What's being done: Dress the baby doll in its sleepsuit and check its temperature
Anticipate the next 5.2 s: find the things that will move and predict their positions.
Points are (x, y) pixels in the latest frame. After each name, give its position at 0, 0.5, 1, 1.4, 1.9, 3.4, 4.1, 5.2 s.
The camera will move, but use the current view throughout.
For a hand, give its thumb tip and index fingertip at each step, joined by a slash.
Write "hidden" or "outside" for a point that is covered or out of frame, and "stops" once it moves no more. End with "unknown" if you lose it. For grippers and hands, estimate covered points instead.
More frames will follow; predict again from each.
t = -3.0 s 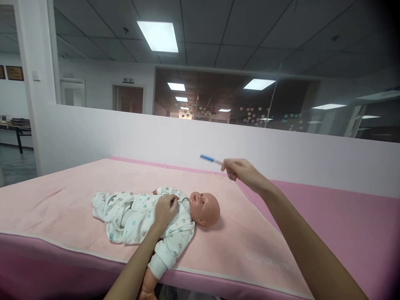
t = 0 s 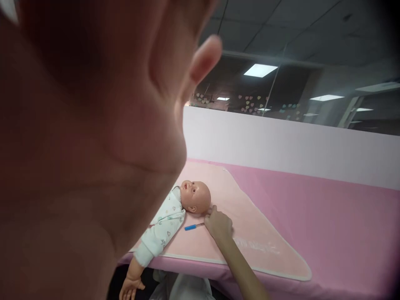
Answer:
white patterned baby sleepsuit: (164, 223) (164, 223) (164, 223) (140, 207) stops
right hand: (212, 214)/(213, 211) (216, 210)/(215, 212) (198, 199)/(193, 199) (170, 190)/(164, 183) (169, 189)/(166, 183) (172, 188)/(167, 182) (165, 194)/(157, 194) (156, 193)/(157, 191)

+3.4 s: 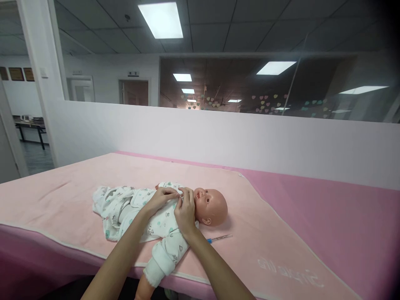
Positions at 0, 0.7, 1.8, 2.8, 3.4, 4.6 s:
left hand: (180, 194)/(181, 196) (163, 202)/(162, 204) (163, 198)/(163, 200) (164, 198)/(162, 202) (164, 199)/(163, 203) (163, 200)/(166, 200)
right hand: (182, 197)/(177, 190) (174, 203)/(167, 203) (166, 202)/(167, 200) (164, 202)/(163, 203) (166, 202)/(166, 201) (166, 203)/(165, 205)

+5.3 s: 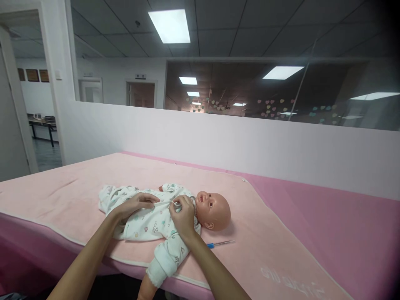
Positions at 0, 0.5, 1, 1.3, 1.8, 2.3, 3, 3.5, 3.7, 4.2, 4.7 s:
glass thermometer with blue tip: (219, 244) (219, 244) (219, 244) (219, 244) (219, 244) (215, 244) (190, 194) hidden hidden hidden hidden
left hand: (156, 205)/(161, 201) (151, 204)/(158, 194) (150, 204)/(156, 190) (150, 204)/(156, 190) (150, 203)/(153, 194) (183, 193)/(183, 195) (178, 187)/(179, 187) (172, 189)/(176, 181) (174, 190)/(178, 186) (175, 193)/(177, 192) (173, 194)/(174, 194)
right hand: (175, 203)/(174, 205) (148, 207)/(150, 205) (151, 206)/(149, 207) (151, 205)/(153, 205) (155, 203)/(153, 203) (230, 237)/(223, 236) (202, 198)/(199, 205) (192, 195)/(190, 195) (192, 192)/(187, 192) (191, 202)/(189, 205) (210, 191)/(207, 194)

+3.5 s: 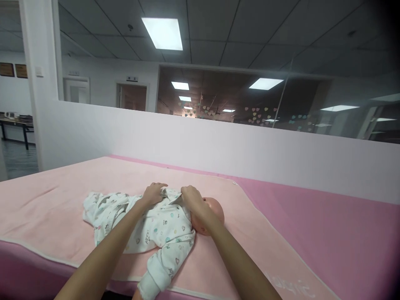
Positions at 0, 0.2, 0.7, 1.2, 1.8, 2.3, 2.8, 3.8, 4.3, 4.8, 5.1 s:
left hand: (165, 195)/(169, 186) (166, 195)/(171, 191) (167, 199)/(170, 198) (165, 199)/(167, 200) (163, 199)/(169, 194) stops
right hand: (185, 200)/(183, 201) (185, 197)/(180, 198) (184, 207)/(183, 211) (203, 195)/(201, 198) (217, 201)/(208, 200) (220, 205)/(217, 201) (208, 200)/(203, 196) (220, 202)/(217, 196) (210, 200)/(208, 193) (221, 203)/(211, 202) (222, 199)/(222, 196)

